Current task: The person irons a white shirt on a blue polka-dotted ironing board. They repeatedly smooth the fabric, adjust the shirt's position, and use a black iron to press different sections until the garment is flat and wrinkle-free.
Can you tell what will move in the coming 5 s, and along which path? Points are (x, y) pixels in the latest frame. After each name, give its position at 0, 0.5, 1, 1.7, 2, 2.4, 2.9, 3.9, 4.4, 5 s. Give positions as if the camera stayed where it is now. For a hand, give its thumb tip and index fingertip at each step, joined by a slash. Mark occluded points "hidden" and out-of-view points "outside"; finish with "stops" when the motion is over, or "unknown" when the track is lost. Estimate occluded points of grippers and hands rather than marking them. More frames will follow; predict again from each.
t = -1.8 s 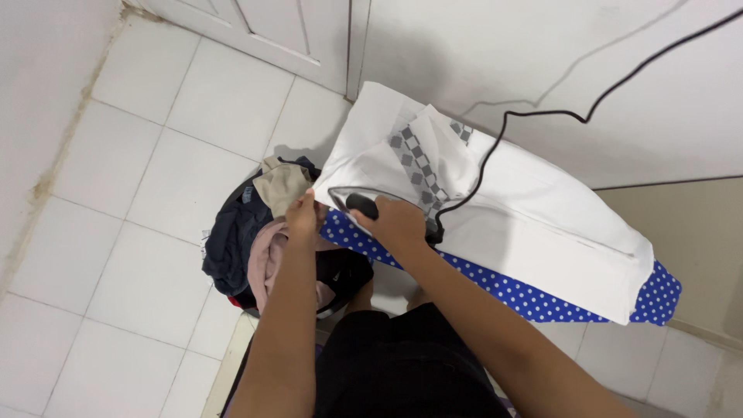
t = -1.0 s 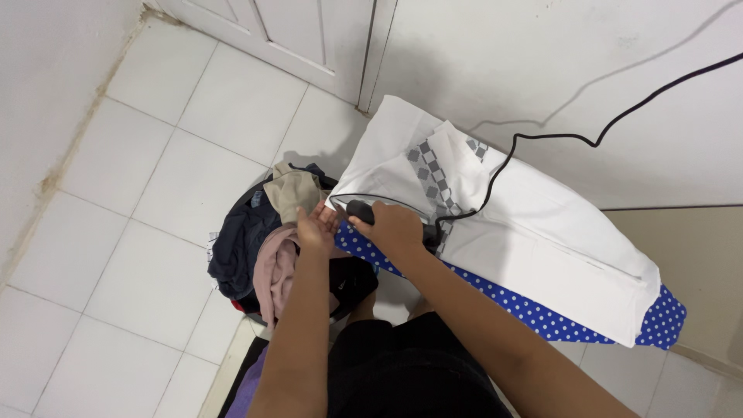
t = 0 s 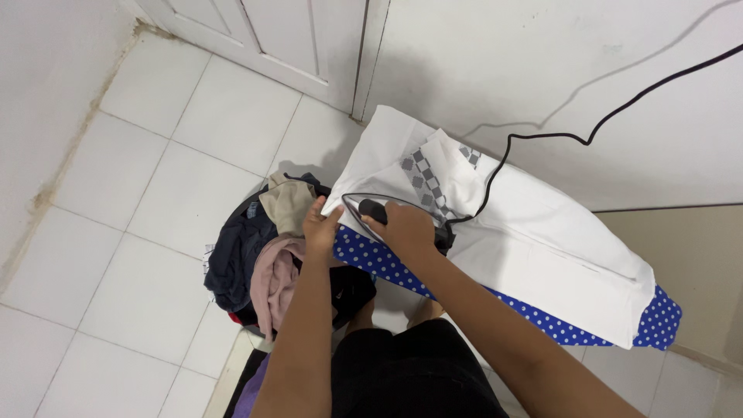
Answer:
black iron: (394, 222) (394, 217) (388, 221) (383, 207) (371, 221) (369, 221) (378, 207) (378, 224) (385, 229) (388, 226)
left hand: (339, 205)/(327, 197) (322, 202)/(329, 204) (333, 195)/(335, 198) (324, 198)/(320, 199) (313, 206)/(319, 200) (295, 208)/(319, 200) (322, 206)/(325, 212) (312, 203)/(325, 211) (330, 201)/(331, 209) (308, 203)/(317, 207)
right hand: (361, 219)/(392, 219) (361, 209)/(388, 211) (360, 215)/(390, 218) (353, 199)/(380, 206) (344, 213)/(372, 211) (338, 222)/(365, 215) (351, 200)/(378, 206) (348, 219)/(374, 218) (358, 224)/(385, 225) (360, 225)/(387, 224)

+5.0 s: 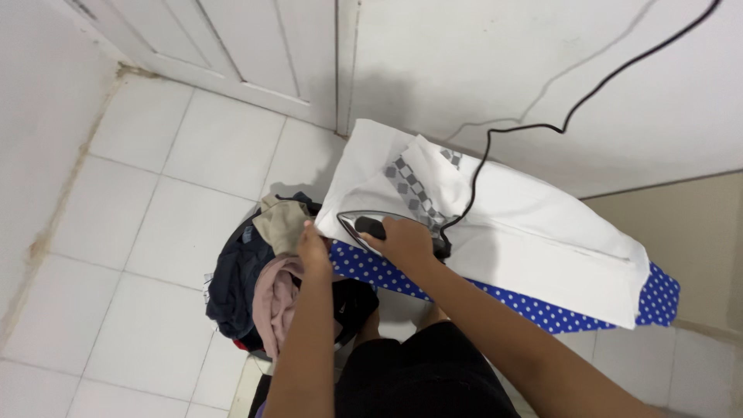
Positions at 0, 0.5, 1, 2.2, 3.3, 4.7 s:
black iron: (389, 235) (505, 248) (529, 239) (700, 281) (661, 257) (711, 280)
left hand: (308, 220)/(317, 222) (417, 258)/(400, 224) (432, 263)/(410, 232) (553, 273)/(540, 239) (544, 276)/(528, 242) (584, 273)/(567, 238)
right hand: (361, 238)/(388, 233) (474, 250)/(500, 246) (487, 242)/(513, 238) (667, 262)/(681, 283) (596, 252)/(618, 253) (673, 257)/(685, 277)

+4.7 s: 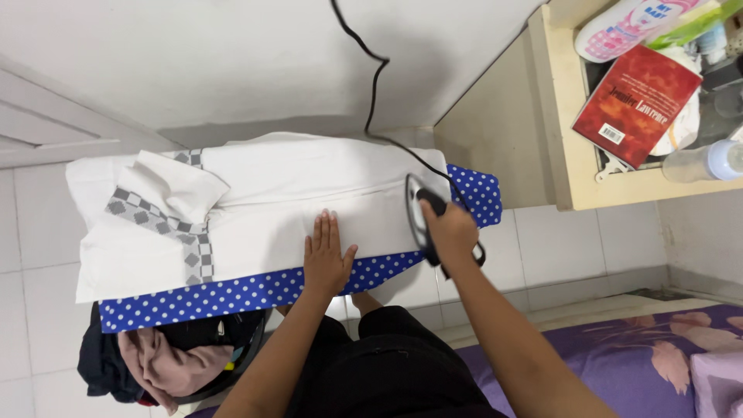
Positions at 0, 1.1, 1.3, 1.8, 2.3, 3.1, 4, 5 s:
black iron: (431, 221) (473, 191) (476, 187) (478, 205) stops
white shirt with gray checkered trim: (265, 211) (265, 211) (265, 211) (265, 211) (271, 209) (285, 197) (291, 224) (289, 205)
left hand: (354, 245)/(331, 216) (358, 246)/(338, 217) (358, 245)/(339, 216) (360, 244)/(340, 215) (360, 245)/(341, 215) (198, 255)/(185, 259) (145, 292)/(145, 301) (210, 244)/(213, 244)
right hand: (421, 202)/(445, 216) (486, 182)/(494, 162) (483, 176)/(495, 155) (460, 208)/(459, 194) (444, 237)/(450, 228) (418, 240)/(415, 248) (426, 269)/(430, 269) (234, 207)/(233, 194)

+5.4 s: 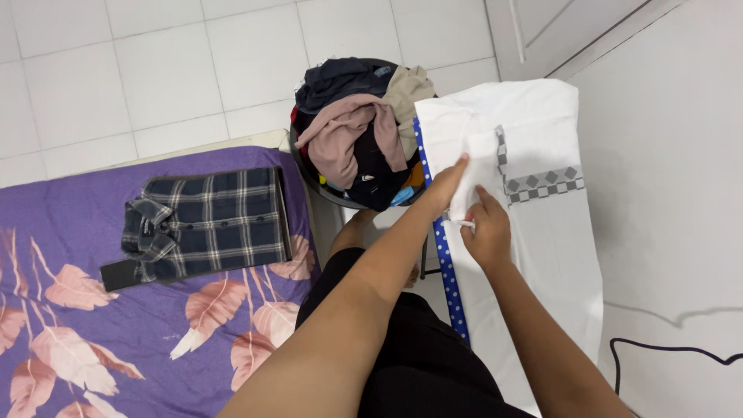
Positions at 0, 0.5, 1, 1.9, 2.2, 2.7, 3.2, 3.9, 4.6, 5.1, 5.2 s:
black iron: outside outside outside outside outside outside outside (496, 216) (481, 196) (479, 186) (482, 182)
left hand: (463, 159)/(466, 175) (464, 146)/(455, 140) (475, 157)/(470, 153) (476, 169)/(490, 139) (501, 215)/(521, 184) (544, 309)/(570, 287) (527, 290)/(542, 262) (440, 188)/(452, 162) (438, 142)/(454, 126) (429, 142)/(448, 126) (425, 144)/(447, 128)
right hand: (467, 224)/(472, 220) (473, 222)/(483, 213) (483, 206)/(496, 196) (443, 214)/(479, 202) (491, 280)/(529, 285) outside outside (495, 200)/(506, 216) (486, 175)/(492, 194) (473, 168)/(483, 189) (475, 167)/(485, 188)

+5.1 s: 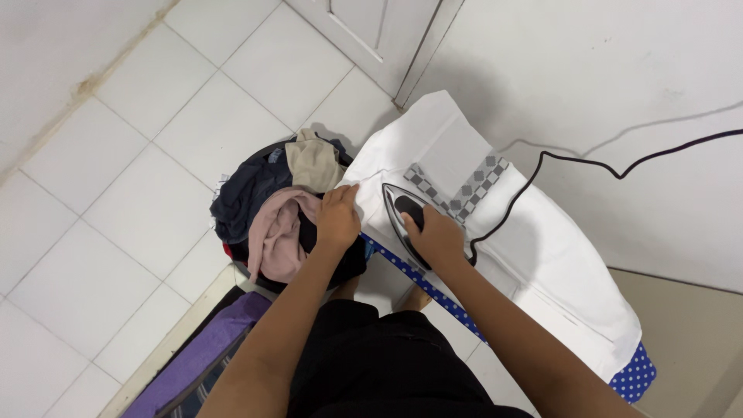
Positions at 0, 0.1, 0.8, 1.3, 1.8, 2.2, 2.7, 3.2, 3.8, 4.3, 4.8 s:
black iron: (418, 224) (418, 220) (406, 227) (400, 219) (411, 204) (424, 201) (473, 255) (530, 276) (621, 349) (624, 343) (640, 354)
white shirt with gray checkered trim: (493, 244) (493, 244) (493, 244) (493, 244) (493, 244) (493, 244) (493, 244) (493, 244) (493, 244) (493, 244) (511, 239)
left hand: (350, 210)/(356, 186) (348, 214)/(356, 189) (341, 221)/(339, 191) (342, 223)/(338, 195) (361, 232)/(365, 199) (384, 235)/(372, 203) (410, 249)/(401, 202) (473, 281)/(479, 236) (515, 301)/(530, 258) (499, 287)/(514, 242) (397, 261)/(438, 239)
right hand: (403, 214)/(423, 223) (404, 212)/(424, 221) (385, 227)/(407, 226) (377, 220)/(399, 216) (395, 193)/(415, 197) (410, 185)/(431, 192) (477, 234)/(493, 248) (540, 264)/(557, 272) (673, 334)/(672, 357) (674, 331)/(683, 350) (530, 347)/(541, 326)

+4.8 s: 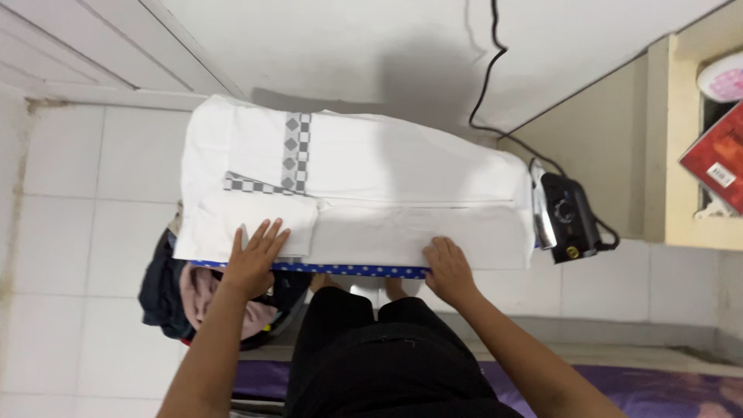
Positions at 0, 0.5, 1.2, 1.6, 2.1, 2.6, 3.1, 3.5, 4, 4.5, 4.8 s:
white shirt with gray checkered trim: (354, 192) (352, 194) (352, 197) (357, 196) (371, 205) (350, 193) (356, 219) (353, 220) (367, 227) stops
left hand: (262, 270)/(287, 230) (242, 245)/(267, 223) (259, 249)/(256, 221) (255, 116)/(233, 95) (247, 108)/(244, 111) (192, 109)/(192, 109) (219, 195)/(217, 201) (236, 190)/(236, 183) (190, 182)/(192, 187) (198, 150)/(196, 150) (203, 166)/(187, 147)
right hand: (429, 275)/(427, 251) (425, 254)/(420, 250) (416, 259)/(421, 250) (434, 147)/(423, 117) (456, 147)/(457, 137) (502, 172)/(504, 161) (504, 260)/(501, 255) (462, 215)/(460, 194) (458, 213)/(455, 199) (460, 195)/(460, 188) (454, 187)/(456, 171)

